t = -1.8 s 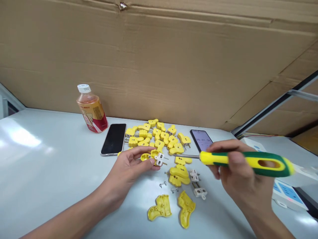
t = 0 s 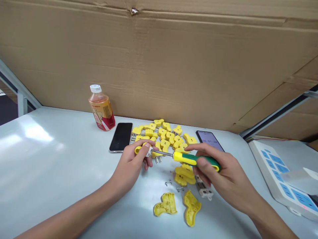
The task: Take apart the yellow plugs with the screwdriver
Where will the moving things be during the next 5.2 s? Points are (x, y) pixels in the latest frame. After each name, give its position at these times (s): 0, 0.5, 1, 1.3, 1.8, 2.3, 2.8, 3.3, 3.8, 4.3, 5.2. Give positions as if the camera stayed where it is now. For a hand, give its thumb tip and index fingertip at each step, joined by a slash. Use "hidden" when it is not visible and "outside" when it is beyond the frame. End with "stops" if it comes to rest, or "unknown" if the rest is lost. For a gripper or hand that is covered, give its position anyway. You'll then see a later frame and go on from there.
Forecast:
green and yellow screwdriver: (190, 159) (190, 156) (190, 155) (191, 155) (190, 160) (186, 164) (186, 165) (182, 164) (188, 166) (189, 161) (191, 164)
white two-pin plug insert: (149, 151) (150, 151) (150, 152) (150, 151) (146, 148) (145, 149) (146, 149) (144, 147) (147, 149) (149, 150) (150, 151)
left hand: (154, 142)/(157, 147) (155, 142)/(158, 147) (152, 141)/(157, 147) (152, 141)/(157, 146) (144, 139)/(152, 142) (145, 141)/(152, 144) (148, 141)/(153, 144) (148, 139)/(152, 142) (150, 141)/(154, 143) (153, 143)/(157, 145) (151, 142)/(157, 144)
right hand: (190, 155)/(184, 157) (195, 151)/(191, 153) (194, 152)/(190, 147) (190, 155)/(190, 150) (192, 160)/(188, 158) (188, 164)/(183, 161) (188, 169)/(179, 168) (189, 170)/(176, 171) (188, 168)/(186, 161) (190, 162)/(186, 156) (193, 166)/(189, 160)

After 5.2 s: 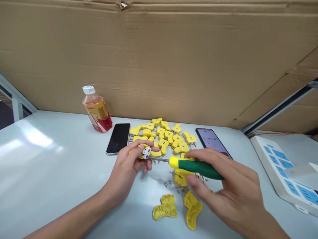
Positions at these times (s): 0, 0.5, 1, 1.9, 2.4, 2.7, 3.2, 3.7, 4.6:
green and yellow screwdriver: (189, 166) (189, 160) (213, 160) (194, 181) (195, 179) (196, 176) (196, 176) (209, 160) (209, 175)
yellow plug shell half: (139, 150) (139, 150) (151, 162) (166, 177) (166, 176) (167, 175) (168, 175) (158, 161) (162, 159)
white two-pin plug insert: (147, 153) (146, 152) (158, 163) (174, 179) (175, 178) (175, 178) (176, 177) (186, 165) (197, 186)
left hand: (147, 144)/(154, 145) (148, 144)/(154, 146) (154, 146)/(165, 157) (169, 184)/(166, 188) (169, 186)/(167, 196) (172, 185)/(166, 195) (170, 186)/(162, 200) (166, 162)/(149, 181) (166, 152)/(165, 171)
right hand: (191, 168)/(186, 162) (189, 165)/(187, 155) (206, 144)/(201, 155) (168, 184)/(197, 195) (167, 182)/(197, 194) (167, 181)/(196, 192) (170, 178)/(196, 191) (183, 166)/(198, 178) (196, 183)/(221, 183)

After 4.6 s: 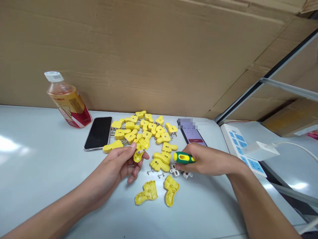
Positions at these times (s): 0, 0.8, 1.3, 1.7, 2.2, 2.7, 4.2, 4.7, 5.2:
green and yellow screwdriver: (184, 159) (201, 148) (198, 147) (187, 141) (176, 138) (176, 141) (171, 141) (170, 141) (169, 138)
yellow plug shell half: (141, 149) (138, 145) (137, 145) (137, 145) (130, 138) (130, 140) (127, 138) stops
left hand: (144, 141)/(144, 160) (147, 150)/(145, 157) (146, 152)/(142, 158) (148, 150)/(137, 160) (141, 144)/(135, 154) (138, 146)/(131, 160) (136, 141)/(127, 154) stops
right hand: (174, 167)/(193, 165) (181, 145)/(179, 144) (178, 145)/(178, 145) (173, 143)/(178, 139) (178, 130)/(171, 134) (176, 136)/(168, 142) (168, 143)/(166, 141) (169, 142)/(170, 143) (169, 138)/(173, 132)

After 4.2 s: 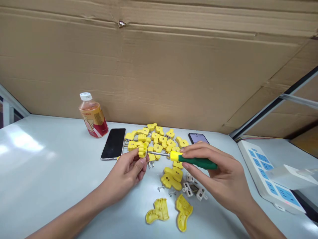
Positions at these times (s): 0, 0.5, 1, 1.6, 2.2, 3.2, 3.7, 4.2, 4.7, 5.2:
left hand: (151, 156)/(142, 168) (154, 157)/(143, 169) (152, 157)/(143, 168) (152, 156)/(143, 170) (154, 154)/(143, 170) (154, 153)/(146, 166) (155, 156)/(149, 166) stops
right hand: (182, 161)/(181, 159) (183, 160)/(184, 161) (183, 156)/(187, 150) (184, 150)/(185, 155) (184, 150)/(187, 151) (184, 146)/(186, 160) (186, 150)/(184, 152) (185, 153)/(183, 153) (185, 152)/(182, 153) (187, 156)/(184, 156)

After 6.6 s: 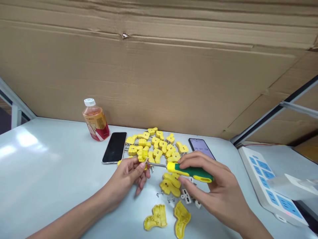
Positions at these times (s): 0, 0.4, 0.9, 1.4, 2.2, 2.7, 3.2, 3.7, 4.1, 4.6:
green and yellow screwdriver: (182, 170) (183, 169) (186, 171) (186, 168) (188, 166) (189, 166) (201, 151) (182, 179) (179, 188) (175, 202)
yellow plug shell half: (143, 157) (146, 160) (146, 161) (148, 163) (148, 162) (147, 162) (148, 165) (156, 178) stops
left hand: (153, 161)/(147, 175) (155, 164)/(148, 179) (157, 165)/(149, 179) (157, 166)/(150, 182) (158, 168)/(150, 183) (157, 166)/(150, 178) (153, 166)/(152, 178) (161, 177)/(156, 192) (163, 184)/(157, 198) (159, 181)/(154, 196)
right hand: (180, 172)/(180, 170) (184, 170)/(184, 171) (185, 171)/(185, 170) (187, 164)/(186, 164) (190, 165)/(189, 162) (188, 160)/(191, 165) (200, 148)/(191, 153) (161, 179)/(160, 182) (164, 185)/(158, 190) (165, 186)/(157, 190)

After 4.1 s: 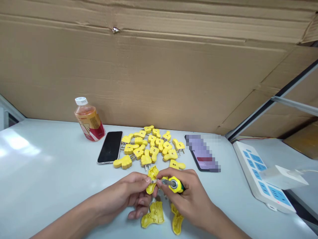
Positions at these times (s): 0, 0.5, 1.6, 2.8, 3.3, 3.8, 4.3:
green and yellow screwdriver: (174, 185) (170, 200) (169, 200) (169, 209) (182, 187) (166, 208) (165, 204)
yellow plug shell half: (153, 180) (151, 179) (153, 181) (154, 183) (142, 160) (139, 158) (140, 158)
left hand: (158, 182)/(153, 196) (154, 179)/(149, 194) (158, 183)/(154, 197) (162, 178)/(150, 199) (144, 157)/(140, 173) (137, 157)/(137, 170) (139, 157)/(138, 171)
right hand: (160, 183)/(154, 188) (160, 184)/(153, 188) (156, 188)/(151, 188) (160, 191)/(151, 191) (172, 172)/(166, 177) (178, 199)/(163, 202) (177, 199)/(167, 202)

